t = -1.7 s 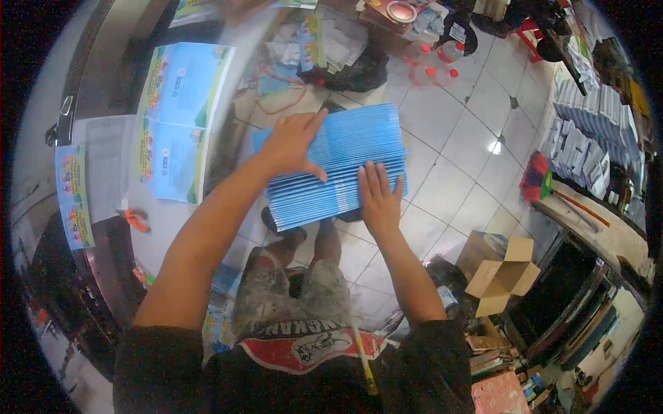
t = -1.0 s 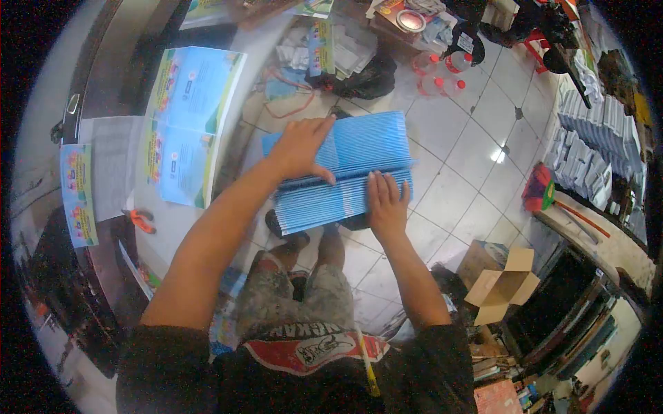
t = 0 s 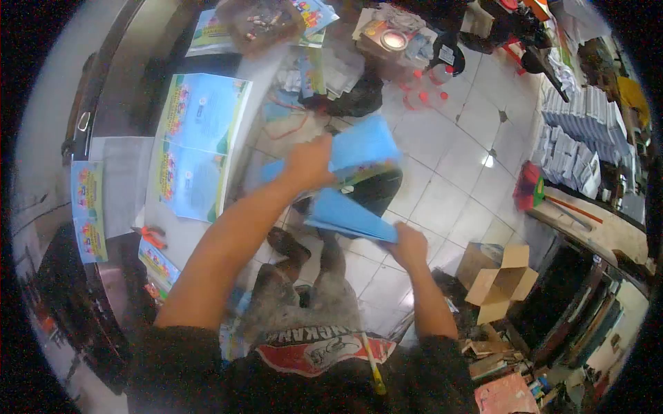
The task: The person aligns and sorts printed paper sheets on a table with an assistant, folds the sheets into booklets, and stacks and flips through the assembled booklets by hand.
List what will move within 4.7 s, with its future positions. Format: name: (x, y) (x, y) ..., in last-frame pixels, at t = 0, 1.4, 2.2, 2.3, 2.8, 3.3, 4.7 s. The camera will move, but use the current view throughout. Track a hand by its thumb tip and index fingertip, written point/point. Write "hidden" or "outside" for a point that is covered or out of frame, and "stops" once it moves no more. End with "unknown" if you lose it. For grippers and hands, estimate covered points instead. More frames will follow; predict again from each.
stack of folded blue booklets: (342, 153) (324, 179) (320, 177) (320, 175) (317, 166) (334, 182) (313, 171)
stack of folded blue booklets: (350, 217) (342, 179) (358, 188) (358, 188) (349, 178) (409, 228) (354, 207)
left hand: (334, 180)/(323, 144) (359, 209)/(308, 176) (330, 212)/(306, 174) (329, 208)/(303, 172) (321, 199)/(298, 180) (321, 199)/(311, 177) (338, 223)/(334, 191)
right hand: (385, 243)/(394, 233) (331, 232)/(351, 204) (335, 204)/(373, 192) (336, 203)/(376, 190) (333, 196)/(367, 182) (408, 242)/(426, 224) (365, 210)/(365, 198)

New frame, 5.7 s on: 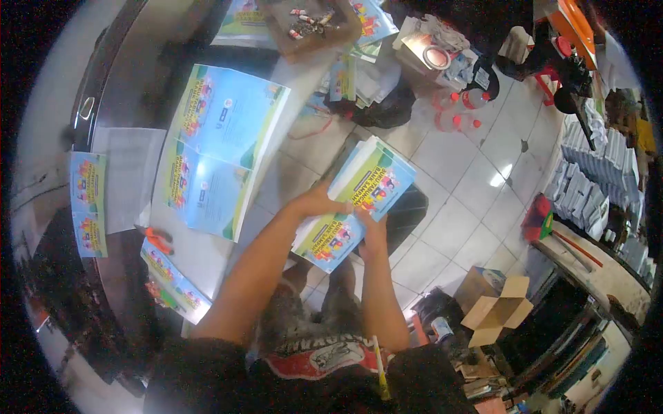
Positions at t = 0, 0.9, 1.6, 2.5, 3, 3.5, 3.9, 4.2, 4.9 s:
stack of folded blue booklets: (340, 186) (374, 225) (383, 200) (379, 211) (382, 206) (384, 203) (391, 210) (388, 209) hidden
stack of folded blue booklets: (355, 205) (381, 206) (373, 224) (377, 235) (379, 233) (377, 226) (379, 229) (381, 226) (351, 233)
left hand: (350, 211)/(345, 182) (374, 237)/(391, 226) (326, 220)/(322, 198) (328, 231)/(330, 194) (340, 228)/(332, 197) (385, 233)/(384, 202) (389, 232)/(388, 190) (386, 233)/(373, 207) (202, 304)/(184, 288)
right hand: (359, 209)/(367, 198) (448, 227)/(424, 222) (408, 253)/(420, 228) (413, 251)/(423, 224) (415, 252)/(425, 229) (416, 246)/(423, 228) (380, 248)/(369, 236) (385, 232)/(373, 224) (319, 261)/(319, 261)

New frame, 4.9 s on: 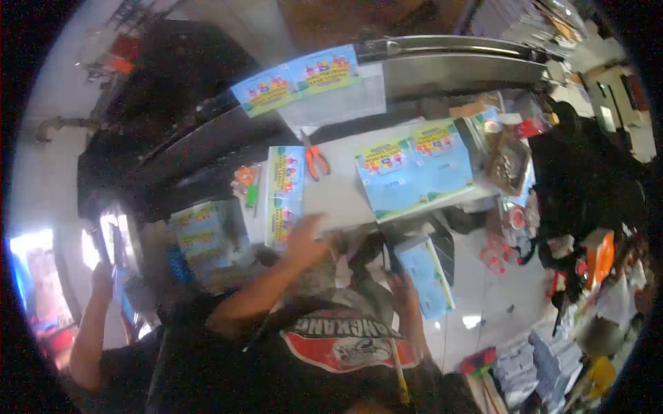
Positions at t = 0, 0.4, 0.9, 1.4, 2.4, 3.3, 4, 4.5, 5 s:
blue printed booklet sheets: (414, 169) (413, 168) (398, 159) (412, 166) (415, 177) (441, 277) (438, 279) (431, 272) (444, 257)
left hand: (330, 237)/(324, 216) (297, 218)/(294, 209) (268, 214)/(259, 206) (283, 212)/(265, 200) (291, 212)/(260, 197) (273, 242)/(259, 227) (280, 245)/(285, 229) (287, 270)/(278, 262) (270, 255)/(261, 249)
right hand: (408, 272)/(399, 272) (445, 185)/(455, 184) (355, 191)/(361, 182) (432, 168)/(439, 162) (419, 201)/(410, 168) (448, 278)/(454, 264) (442, 298)/(443, 293) (429, 296)/(421, 298) (394, 260)/(402, 259)

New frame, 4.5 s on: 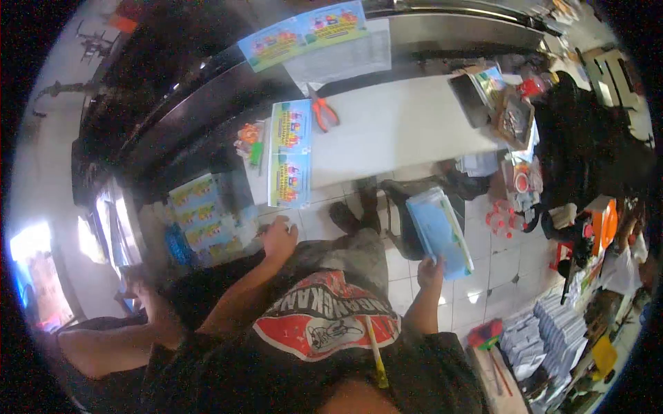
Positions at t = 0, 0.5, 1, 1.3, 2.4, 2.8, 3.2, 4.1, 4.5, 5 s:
blue printed booklet sheets: (440, 233) (436, 220) stops
small pile of booklets with cartoon covers: (290, 153) (290, 153) (290, 153) (290, 153) (290, 153) (290, 153) (290, 153) (273, 142) stops
thin bundle of folded blue booklets: hidden hidden hidden hidden (110, 228) (118, 228) (114, 226) (124, 190) (137, 160) (286, 99)
left hand: (295, 228)/(285, 221) (277, 212)/(267, 207) (225, 216)/(216, 217) (168, 202)/(160, 206) (105, 226)/(99, 227) (114, 234)/(107, 244) (107, 235)/(104, 241) (109, 235)/(107, 237) (146, 185)/(138, 183) (266, 101)/(270, 90)
right hand: (442, 255)/(434, 257) (407, 214)/(414, 213) (367, 126)/(368, 113) (341, 111)/(342, 102) (269, 143)/(272, 139) (259, 157)/(262, 150) (267, 158)/(273, 148) (267, 150)/(273, 138) (318, 165)/(329, 150) (309, 105)/(314, 99)

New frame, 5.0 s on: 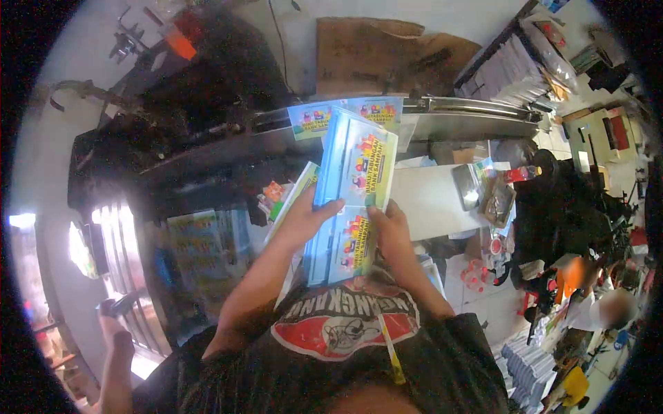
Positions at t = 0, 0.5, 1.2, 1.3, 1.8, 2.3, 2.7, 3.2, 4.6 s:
thin bundle of folded blue booklets: (350, 199) (364, 209) (420, 236) (422, 243) (418, 218) (419, 217) stops
left hand: (339, 201)/(338, 187) (334, 194)/(335, 178) (388, 239)/(397, 225) (395, 243)/(404, 236) (373, 217)/(375, 204) (387, 226)/(378, 203) (384, 222)/(378, 208) (382, 224)/(378, 217) (380, 226)/(378, 218)
right hand: (368, 209)/(368, 199) (423, 213)/(414, 206) (436, 243)/(459, 215) (438, 252)/(448, 234) (453, 231)/(456, 221) (446, 226)/(464, 205) (443, 226)/(449, 212) (436, 228)/(438, 222) (440, 226)/(442, 220)

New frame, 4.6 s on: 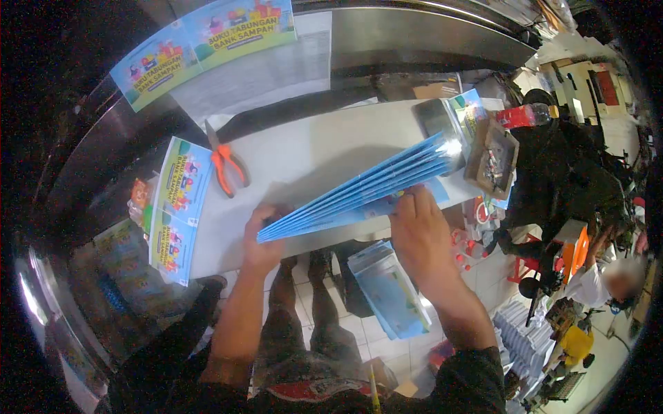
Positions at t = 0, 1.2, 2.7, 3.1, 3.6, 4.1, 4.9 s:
thin bundle of folded blue booklets: (357, 194) (359, 186) stops
right hand: (397, 216)/(400, 204) (383, 212)/(388, 192) (397, 193)/(401, 177) (400, 209)/(392, 196) (405, 210)/(398, 204) (401, 216)/(400, 206) (396, 214)/(401, 197)

